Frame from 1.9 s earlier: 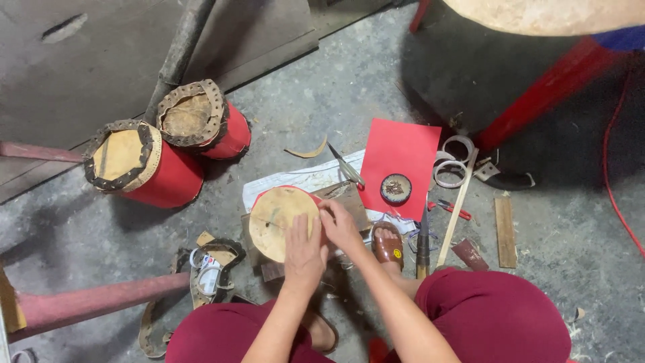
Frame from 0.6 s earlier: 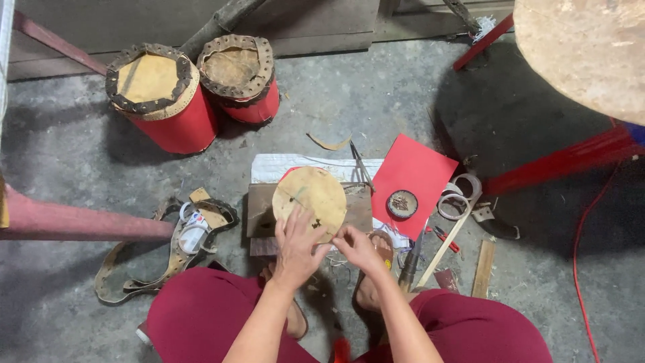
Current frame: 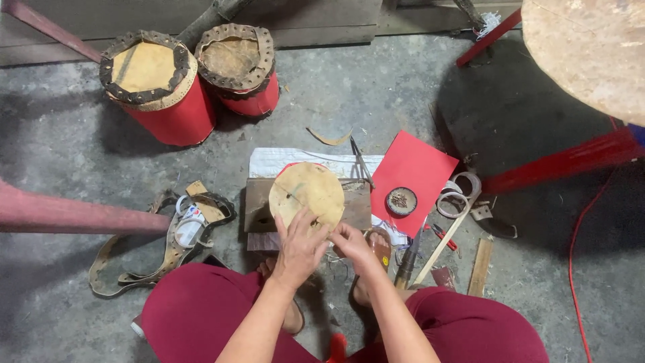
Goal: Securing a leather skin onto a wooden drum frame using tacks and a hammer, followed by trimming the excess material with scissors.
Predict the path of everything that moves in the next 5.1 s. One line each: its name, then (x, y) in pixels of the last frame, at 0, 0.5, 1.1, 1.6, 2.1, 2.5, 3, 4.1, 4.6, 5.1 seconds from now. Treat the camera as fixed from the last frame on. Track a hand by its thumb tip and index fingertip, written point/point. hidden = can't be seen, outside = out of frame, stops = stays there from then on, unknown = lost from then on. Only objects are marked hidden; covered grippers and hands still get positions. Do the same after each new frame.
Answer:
left hand: (329, 242)/(328, 229) (323, 240)/(331, 232) (295, 173)/(296, 162) (319, 169)/(321, 161) (320, 162)/(327, 160) (324, 165)/(328, 165) (327, 164)/(329, 168) (339, 177)/(340, 181) (339, 178)/(341, 181) (331, 179)/(334, 184)
right hand: (329, 234)/(333, 238) (347, 215)/(350, 209) (327, 187)/(327, 168) (334, 181)/(336, 175) (337, 176)/(338, 175) (333, 180)/(328, 167) (334, 175)/(330, 170) (343, 200)/(337, 205) (357, 209)/(352, 204) (561, 343)/(550, 344)

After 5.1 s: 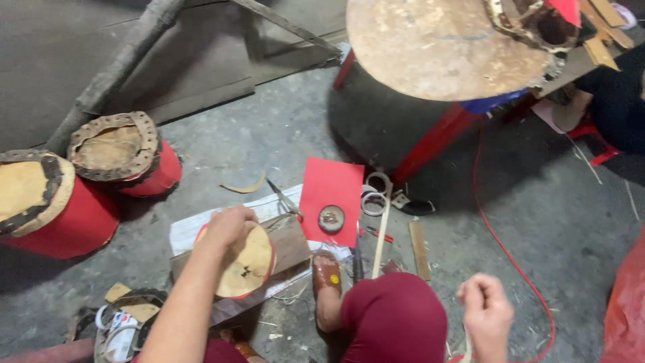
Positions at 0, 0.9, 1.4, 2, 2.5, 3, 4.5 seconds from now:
left hand: (248, 226)/(254, 229) (226, 273)/(223, 250) (231, 266)/(233, 247) (213, 283)/(212, 253) (181, 252)/(183, 243) (245, 231)/(246, 210) (250, 231)/(248, 231)
right hand: (473, 286)/(467, 291) (399, 294)/(392, 291) (358, 235)/(353, 231) (341, 220)/(341, 220) (344, 213)/(341, 210) (278, 206)/(273, 206) (266, 216)/(263, 219)

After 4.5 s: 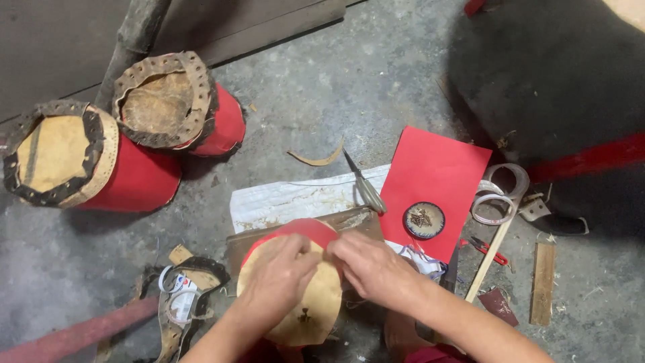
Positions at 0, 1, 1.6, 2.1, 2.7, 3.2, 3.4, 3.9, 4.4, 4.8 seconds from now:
round tan leather skin: (290, 289) (285, 293) (289, 291) (291, 289) (284, 289) (278, 284) (278, 284) (278, 283) (283, 279) (294, 283)
claw hammer: hidden hidden hidden hidden hidden (471, 353) (471, 353) (472, 350) outside (416, 289)
right hand: (342, 256)/(337, 261) (320, 263)/(321, 263) (321, 262)/(318, 263) (323, 262)/(328, 263) (463, 213)/(459, 205) (496, 320)/(512, 313) (489, 321)/(508, 324) (468, 356)/(476, 333) (497, 353)/(491, 345) (399, 296)/(391, 261)

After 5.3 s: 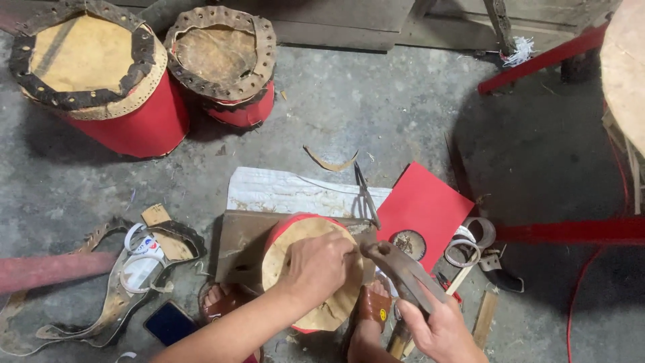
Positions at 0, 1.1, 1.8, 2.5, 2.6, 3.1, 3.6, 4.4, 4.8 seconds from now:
claw hammer: (417, 296) (421, 298) (409, 297) (413, 297) (401, 297) (421, 285) (407, 290) (419, 298) (414, 297)
left hand: (335, 249)/(349, 263) (341, 253)/(350, 264) (329, 249)/(347, 268) (335, 251)/(355, 257) (341, 252)/(354, 262) (344, 251)/(356, 260) (342, 251)/(352, 255) (343, 257)/(347, 258) (339, 262)/(342, 264)
right hand: (404, 300)/(401, 269) (408, 304)/(402, 272) (400, 305)/(401, 267) (402, 305)/(403, 271) (391, 297)/(380, 260) (410, 296)/(411, 264) (399, 298)/(397, 261) (407, 303)/(406, 271) (403, 310)/(412, 275)

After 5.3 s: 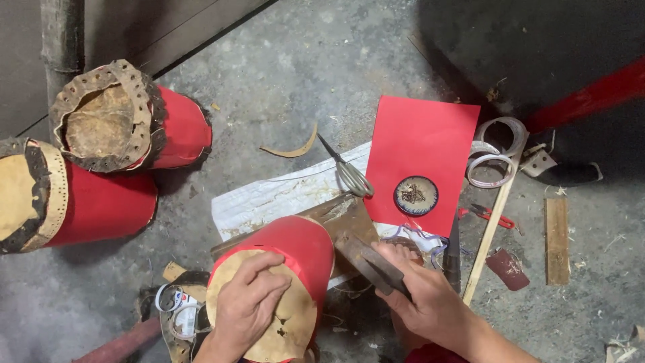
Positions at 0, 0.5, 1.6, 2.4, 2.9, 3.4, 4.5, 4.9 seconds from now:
round tan leather skin: (262, 306) (261, 305) (250, 314) (246, 313) (244, 317) (237, 322) stops
claw hammer: (388, 279) (381, 281) (380, 278) (352, 228) (351, 245) (344, 226) stops
left hand: (284, 282)/(288, 283) (282, 274)/(287, 276) (264, 313)/(262, 314) (263, 312)/(265, 306) (257, 308)/(262, 313) (254, 324)/(259, 318) (252, 319)/(262, 313) (250, 318)/(259, 314)
right hand: (380, 289)/(376, 245) (376, 293)/(372, 247) (374, 289)/(370, 246) (361, 231)/(337, 198) (344, 221)/(339, 197) (285, 279)/(302, 276) (304, 265)/(313, 275) (303, 255)/(295, 255)

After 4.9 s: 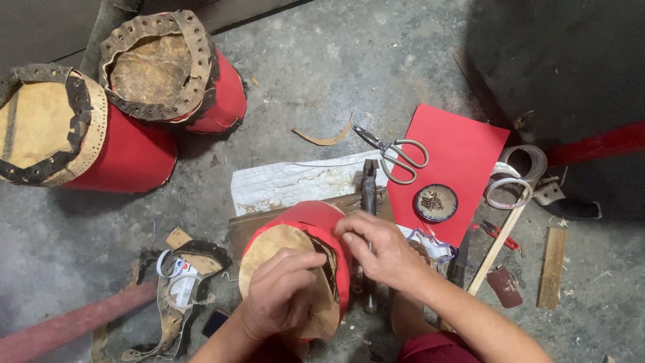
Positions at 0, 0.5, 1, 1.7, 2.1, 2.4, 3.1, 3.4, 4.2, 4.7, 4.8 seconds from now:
round tan leather skin: (288, 282) (296, 282) (303, 281) (306, 279) (308, 280) (308, 280) (306, 280) (306, 279) (308, 276) (303, 277) (301, 281)
claw hammer: (370, 220) (370, 220) (370, 220) (370, 220) (370, 220) (370, 220) (370, 220) (370, 220) (370, 220) (390, 219) (406, 205)
small metal tack: hidden hidden hidden hidden (313, 229) (311, 232) (330, 232) hidden hidden hidden hidden
left hand: (307, 282)/(312, 281) (310, 267)/(312, 268) (324, 237)/(328, 240) (327, 229)/(330, 237) (311, 233)/(317, 233) (309, 235)/(310, 232) (328, 236)/(327, 237) (328, 235)/(327, 235) (333, 229)/(332, 231) (325, 230)/(333, 234) (324, 232)/(329, 239)
right hand: (347, 235)/(337, 234) (336, 264)/(333, 255) (348, 268)/(337, 248) (352, 261)/(338, 245) (351, 266)/(338, 250) (350, 267)/(339, 250) (351, 265)/(338, 247) (351, 265)/(338, 248) (403, 209)/(403, 200) (384, 218)/(384, 185) (397, 216)/(405, 181)

